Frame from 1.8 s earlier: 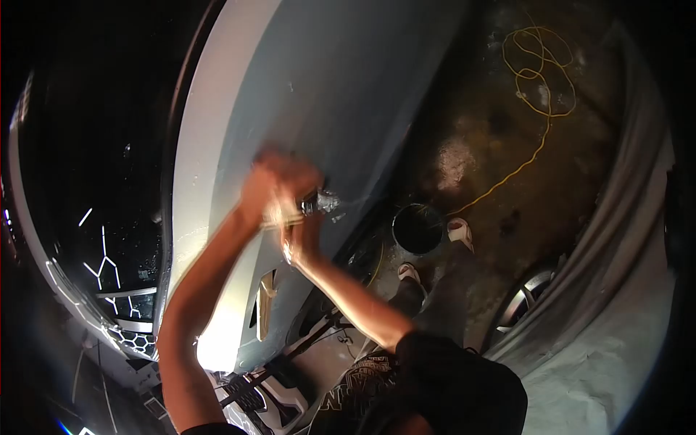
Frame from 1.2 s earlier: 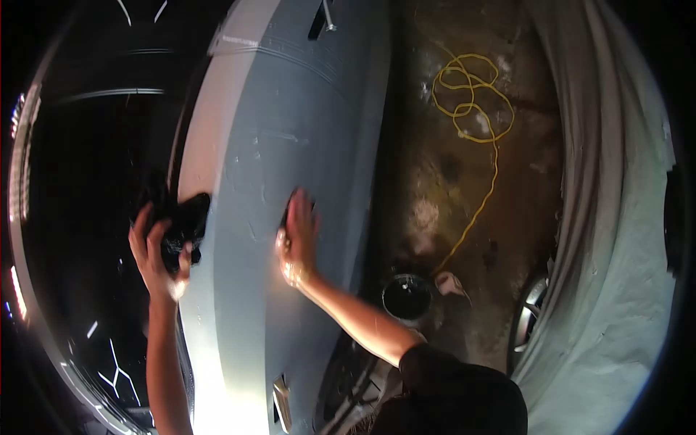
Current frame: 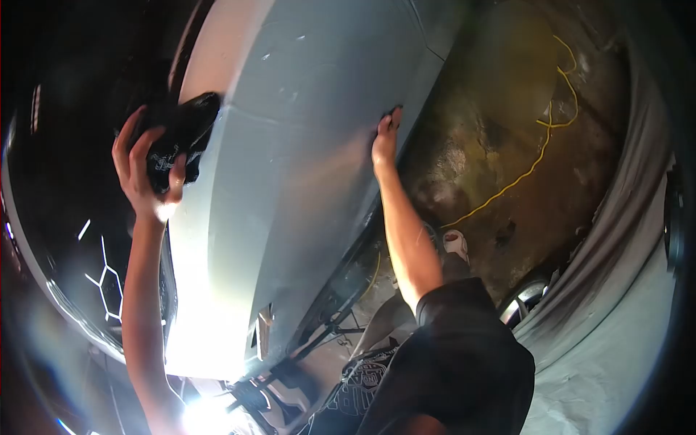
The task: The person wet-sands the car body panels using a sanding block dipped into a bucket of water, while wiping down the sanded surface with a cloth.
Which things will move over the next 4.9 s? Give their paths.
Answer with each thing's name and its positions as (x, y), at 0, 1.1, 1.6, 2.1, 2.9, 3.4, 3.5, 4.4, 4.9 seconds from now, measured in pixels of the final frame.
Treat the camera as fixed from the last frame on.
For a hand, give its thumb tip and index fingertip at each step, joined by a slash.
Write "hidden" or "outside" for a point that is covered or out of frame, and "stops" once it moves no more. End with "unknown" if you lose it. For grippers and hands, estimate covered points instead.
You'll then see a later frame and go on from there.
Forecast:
black wiping cloth: (179, 141) (207, 266) (132, 237) (135, 236) (134, 232) (134, 231) (134, 229) (138, 229) (136, 239)
sanding block wrapped in dark sandpaper: (389, 120) (435, 192) (244, 129) (249, 157) (234, 253) (229, 253) (268, 88) outside (379, 214)
left hand: (177, 152)/(158, 126) (205, 276)/(200, 275) (148, 243)/(139, 250) stops
right hand: (378, 119)/(390, 110) (421, 201)/(436, 172) (225, 158)/(245, 105) (251, 170)/(248, 132) (226, 258)/(215, 225) (226, 245)/(222, 209) (245, 127)/(265, 75) outside (381, 216)/(387, 175)

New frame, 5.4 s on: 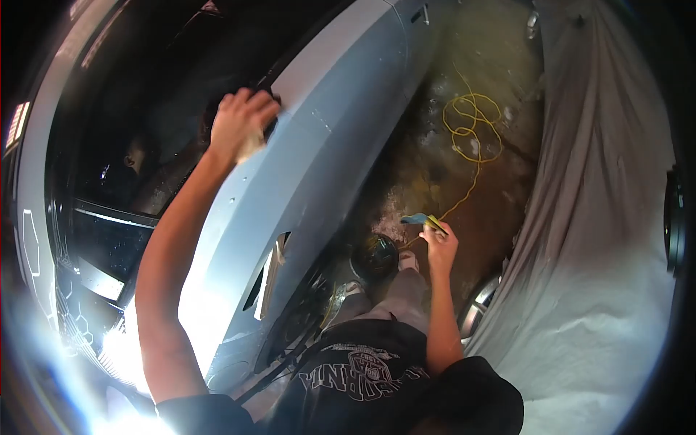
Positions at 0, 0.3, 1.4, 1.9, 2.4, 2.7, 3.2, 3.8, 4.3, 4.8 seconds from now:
black wiping cloth: (252, 114) (291, 140) (259, 59) (268, 58) (268, 57) (266, 56) (272, 52) (272, 54) (268, 56) (267, 61)
sanding block wrapped in dark sandpaper: (422, 223) (447, 219) (438, 127) (333, 90) (300, 140) (379, 48) (360, 54) (342, 86) (343, 81) (357, 73)
left hand: (269, 135)/(270, 118) (311, 156)/(314, 153) (264, 66)/(263, 57) (280, 62)/(279, 56) stops
right hand: (428, 226)/(429, 222) (452, 233)/(452, 223) (430, 123)/(429, 117) (341, 89)/(333, 77) (310, 131)/(316, 105) (371, 42)/(379, 38) (345, 58)/(366, 45) (352, 78)/(350, 69) (345, 78)/(355, 65) (346, 78)/(346, 71)

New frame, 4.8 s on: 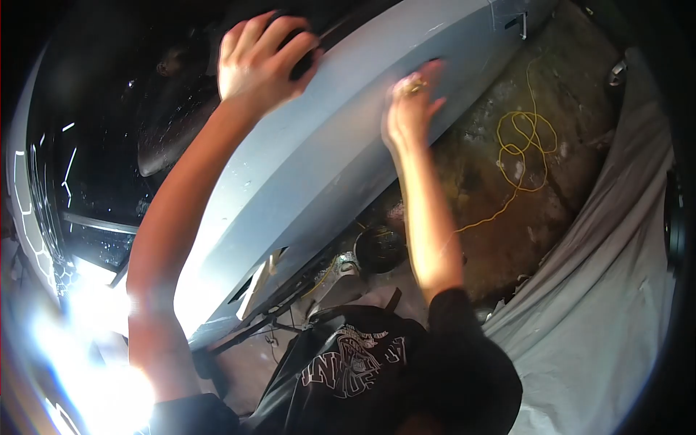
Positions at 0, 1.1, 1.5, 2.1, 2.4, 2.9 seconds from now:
sanding block wrapped in dark sandpaper: (420, 78) (221, 263) (225, 283) (213, 272) (194, 312) (197, 305)
right hand: (403, 84)/(408, 69) (205, 272)/(221, 251) (207, 291)/(219, 274) (202, 283)/(209, 263) (196, 296)/(199, 279) (192, 308)/(190, 287)

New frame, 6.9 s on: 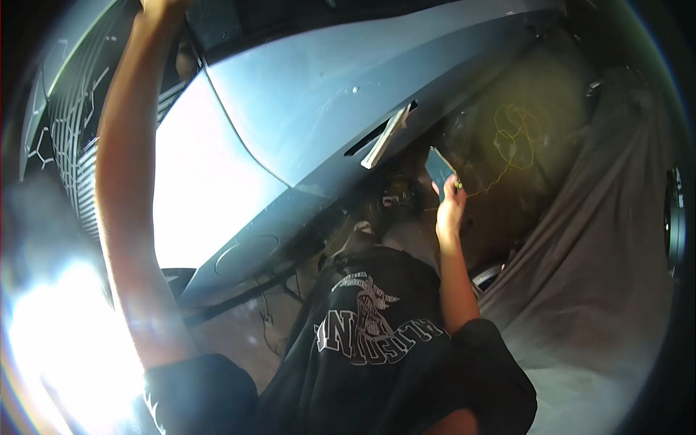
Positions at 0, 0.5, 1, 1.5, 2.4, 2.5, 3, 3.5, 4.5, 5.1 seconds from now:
black wiping cloth: hidden (391, 21) outside hidden hidden hidden hidden hidden hidden hidden
sanding block wrapped in dark sandpaper: hidden (452, 174) (428, 211) (328, 201) (329, 205) (364, 218) (303, 199) (336, 207) (309, 204) (310, 202)

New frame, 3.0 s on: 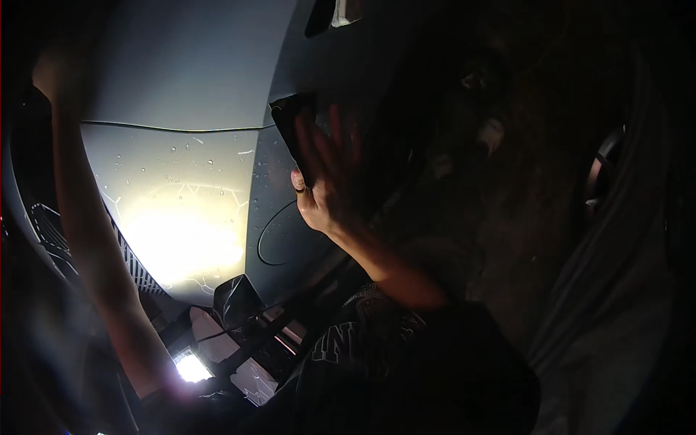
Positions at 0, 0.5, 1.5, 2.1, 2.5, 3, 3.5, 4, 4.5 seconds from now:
sanding block wrapped in dark sandpaper: (296, 133) (364, 114) (314, 133) (314, 129) (364, 109) (266, 144) (455, 112) (321, 65) (325, 76)
right hand: (305, 158)/(316, 114) (339, 140)/(349, 105) (326, 152)/(345, 118) (311, 152)/(338, 113) (336, 132)/(359, 102) (278, 180)/(289, 123) (437, 113)/(447, 96) (303, 92)/(315, 56) (302, 117)/(315, 82)

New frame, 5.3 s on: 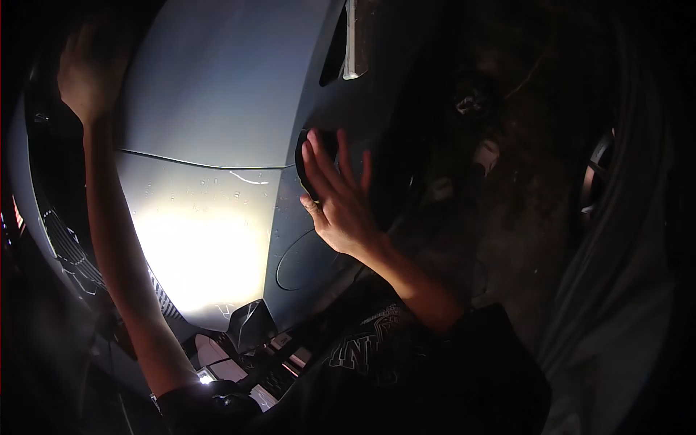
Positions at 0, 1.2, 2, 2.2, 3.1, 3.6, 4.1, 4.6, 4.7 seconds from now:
sanding block wrapped in dark sandpaper: (313, 163) (362, 77) (337, 135) (372, 129) (310, 120) (304, 159) (311, 137) (373, 75) (385, 21)
right hand: (298, 181)/(306, 134) (345, 95)/(365, 54) (331, 149)/(343, 104) (346, 155)/(357, 114) (289, 163)/(305, 113) (285, 172)/(303, 121) (297, 158)/(311, 109) (346, 90)/(362, 87) (356, 57)/(362, 61)

